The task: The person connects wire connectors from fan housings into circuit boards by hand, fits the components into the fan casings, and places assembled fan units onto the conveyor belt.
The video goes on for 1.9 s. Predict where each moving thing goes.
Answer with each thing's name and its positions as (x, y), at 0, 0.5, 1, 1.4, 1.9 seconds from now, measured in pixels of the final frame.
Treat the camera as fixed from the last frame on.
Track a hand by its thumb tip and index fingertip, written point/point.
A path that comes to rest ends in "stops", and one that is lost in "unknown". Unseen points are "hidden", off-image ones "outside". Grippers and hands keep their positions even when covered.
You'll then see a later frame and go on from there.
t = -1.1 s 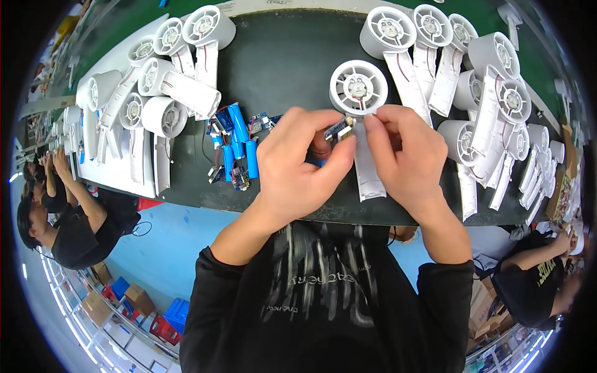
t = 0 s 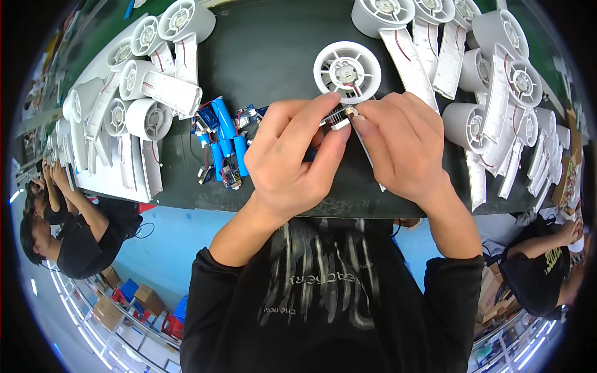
white fan housing with handle and wire: (349, 82) (353, 89) (358, 100) stops
small circuit board with blue battery: (339, 117) (342, 123) (348, 136) (348, 142) (342, 137)
left hand: (335, 127)/(334, 97) (332, 134)/(338, 103) (327, 144)/(340, 116) (328, 148)/(341, 123) (331, 145)/(336, 118)
right hand: (364, 116)/(365, 109) (361, 124)/(366, 118) (366, 141)/(371, 133) (364, 144)/(370, 138) (364, 138)/(373, 135)

